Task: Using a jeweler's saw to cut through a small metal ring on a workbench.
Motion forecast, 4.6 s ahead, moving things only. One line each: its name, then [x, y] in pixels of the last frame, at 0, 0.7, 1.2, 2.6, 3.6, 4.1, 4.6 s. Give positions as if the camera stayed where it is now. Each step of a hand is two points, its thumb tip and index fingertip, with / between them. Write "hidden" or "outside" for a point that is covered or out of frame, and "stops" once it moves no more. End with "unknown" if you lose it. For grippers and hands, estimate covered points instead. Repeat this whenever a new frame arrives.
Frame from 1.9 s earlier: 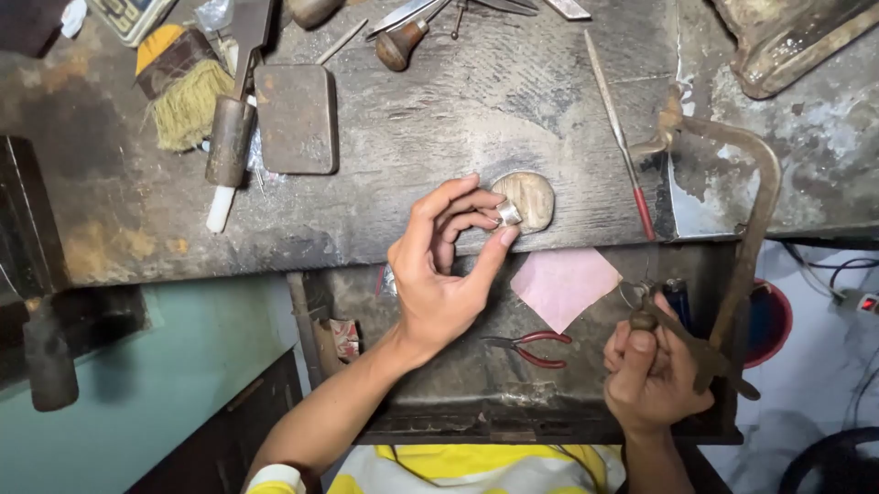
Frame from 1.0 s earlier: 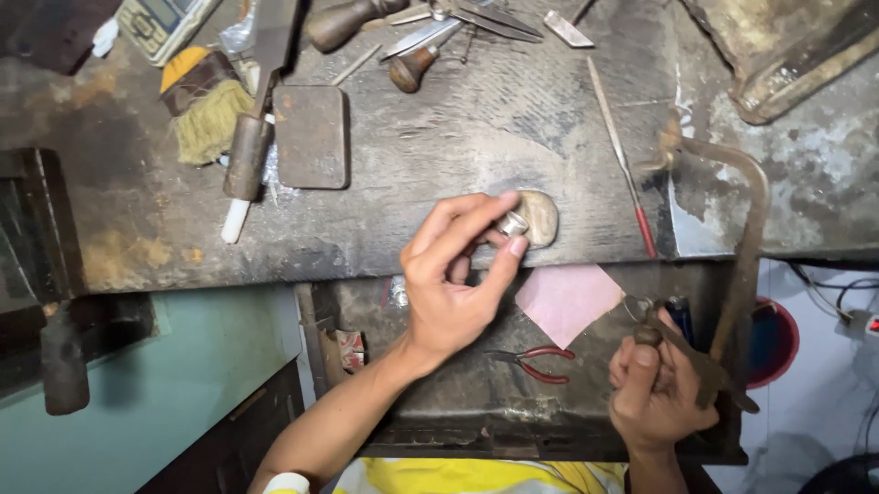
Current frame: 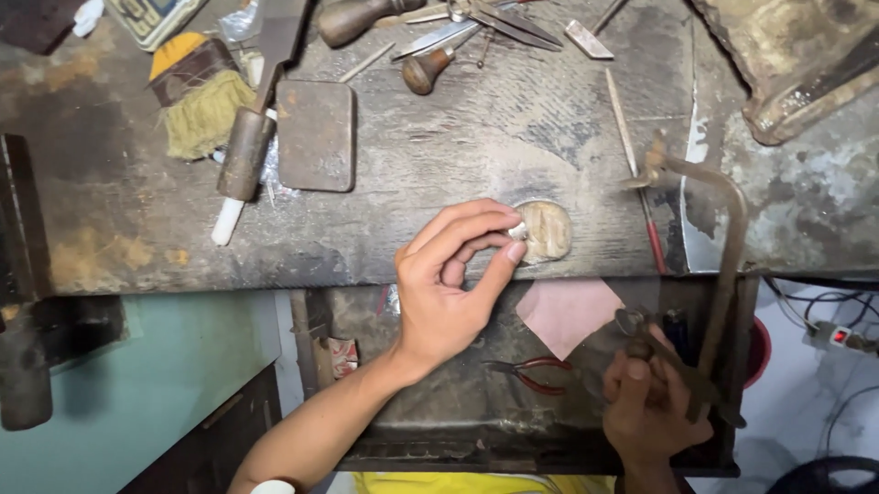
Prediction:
jeweler's saw: [721, 302] [574, 252] [536, 256] [557, 252] [543, 249] [541, 251] [531, 250]
small silver ring: [518, 229] [531, 230] [531, 238] [533, 234] [537, 240] stops
left hand: [521, 243]/[518, 223] [532, 240]/[528, 218] [530, 242]/[526, 237] [539, 245]/[528, 222] [533, 246]/[530, 238] [529, 247]/[531, 239] [529, 247]/[523, 250]
right hand: [641, 361]/[649, 331] [584, 347]/[588, 315] [608, 339]/[583, 309] [588, 330]/[592, 310] [573, 328]/[580, 311] [570, 331]/[578, 311] [569, 324]/[573, 305]

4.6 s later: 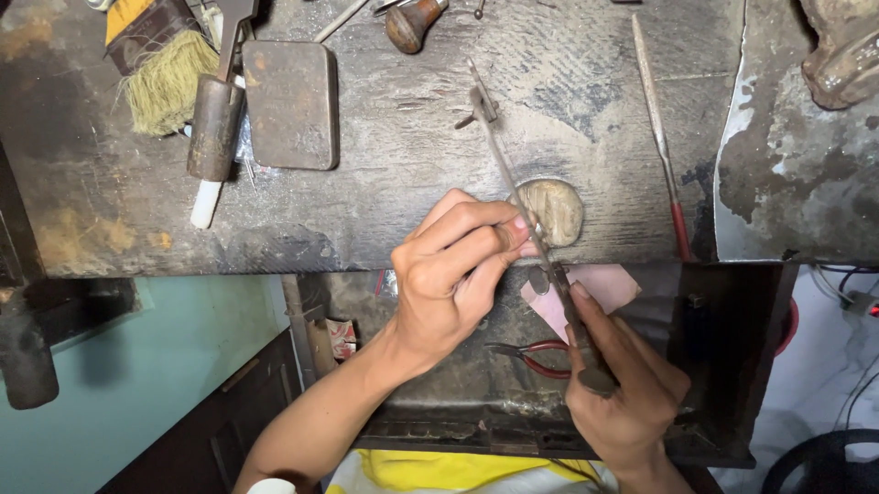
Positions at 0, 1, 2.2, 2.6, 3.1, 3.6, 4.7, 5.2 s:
jeweler's saw: [536, 233] [581, 304] [563, 273] [551, 250] [572, 291] [572, 293] [545, 235] [540, 232]
left hand: [528, 237]/[522, 240] [528, 232]/[530, 225] [532, 234]/[529, 231] [537, 239]/[533, 230] stops
right hand: [575, 316]/[580, 297] [600, 376]/[605, 369] [594, 353]/[598, 325] [587, 338]/[590, 311] [603, 368]/[606, 346] [606, 375]/[610, 353] [588, 329]/[589, 306] [582, 323]/[589, 300]

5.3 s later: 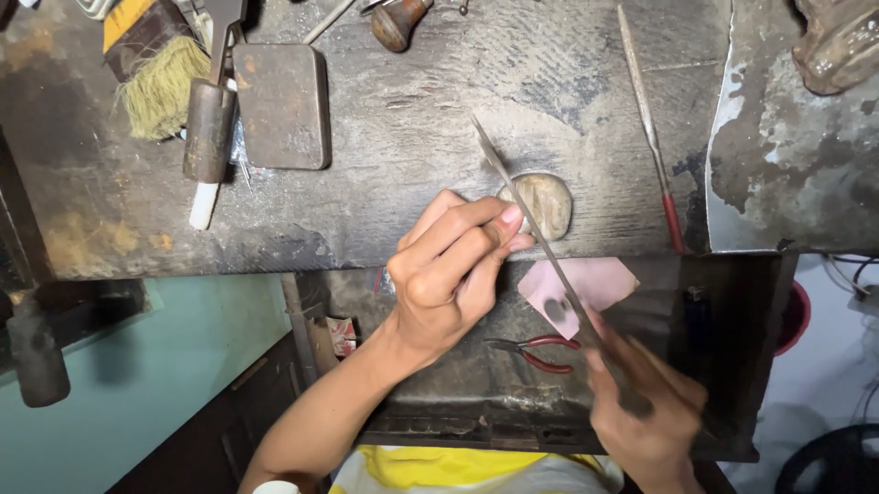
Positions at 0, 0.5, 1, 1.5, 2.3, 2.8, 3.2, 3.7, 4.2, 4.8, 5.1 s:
jeweler's saw: [558, 268] [574, 282] [533, 234] [529, 227] [589, 288] [559, 238] [537, 234] [564, 273] [549, 244] [563, 272] [564, 269]
right hand: [595, 350]/[599, 326] [605, 358]/[611, 343] [580, 324]/[584, 300] [579, 319]/[578, 295] [606, 364]/[612, 342] [601, 328]/[601, 311] [585, 316]/[590, 300] [605, 353]/[608, 330] [589, 329]/[593, 304] [596, 347]/[606, 328] [607, 353]/[607, 327]

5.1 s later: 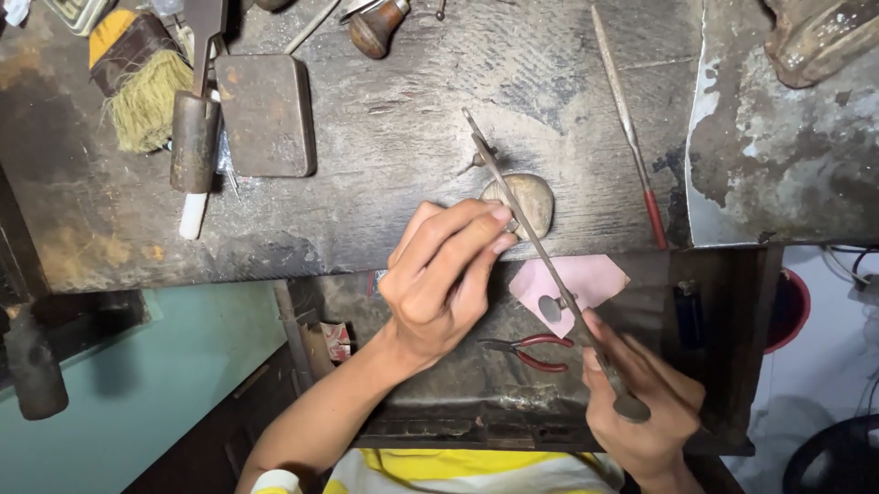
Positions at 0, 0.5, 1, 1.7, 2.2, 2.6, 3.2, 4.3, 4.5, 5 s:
jeweler's saw: [551, 268] [538, 249] [530, 243] [518, 245] [530, 262] [545, 276] [515, 217] [522, 231] stops
right hand: [594, 350]/[594, 324] [584, 335]/[587, 315] [574, 329]/[578, 307] [572, 332]/[565, 311] [584, 343]/[574, 327] [604, 357]/[577, 341] [570, 309]/[568, 282] [576, 321]/[577, 300] [573, 318]/[576, 297] [572, 321]/[572, 295]

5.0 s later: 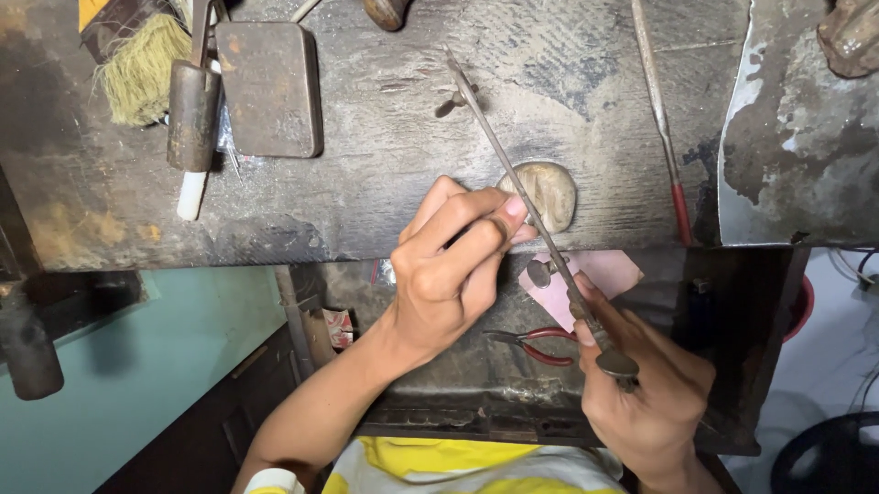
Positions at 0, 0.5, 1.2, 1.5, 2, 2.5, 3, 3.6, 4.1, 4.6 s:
jeweler's saw: [536, 217] [553, 251] [540, 224] [575, 261] [552, 239] [551, 235] [549, 235] [562, 259] [553, 252] [595, 250]
right hand: [588, 319]/[589, 292] [598, 343]/[598, 316] [582, 319]/[589, 292] [599, 354]/[609, 342] [597, 332]/[599, 310] [594, 339]/[598, 309] [594, 337]/[596, 307] [601, 348]/[608, 325] [601, 341]/[602, 318] [610, 355]/[616, 323]

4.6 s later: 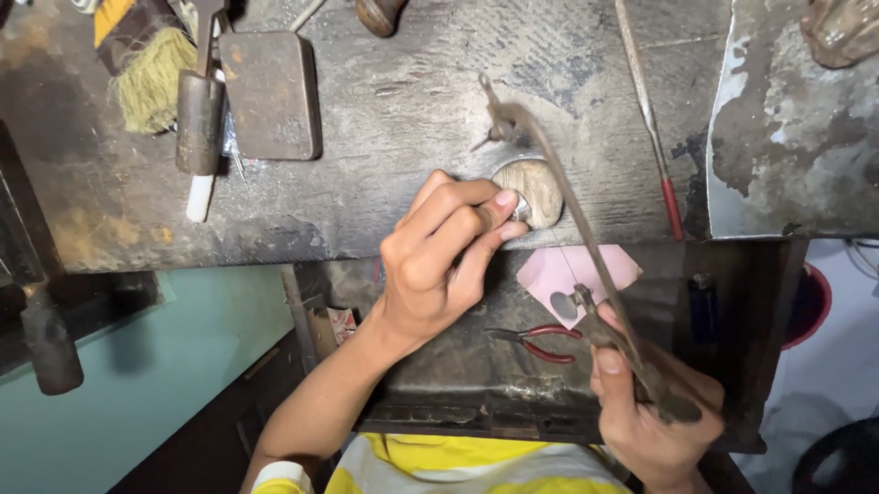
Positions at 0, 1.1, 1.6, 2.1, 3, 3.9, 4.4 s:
jeweler's saw: [591, 244] [577, 220] [587, 246] [575, 224] [622, 231] [575, 221] [584, 258]
left hand: [516, 217]/[506, 215] [519, 220]/[515, 203] stops
right hand: [607, 348]/[613, 316] [582, 337]/[576, 311] [592, 355]/[588, 327] [586, 341]/[580, 309] [614, 347]/[610, 317] [582, 335]/[582, 312] [600, 352]/[594, 335]

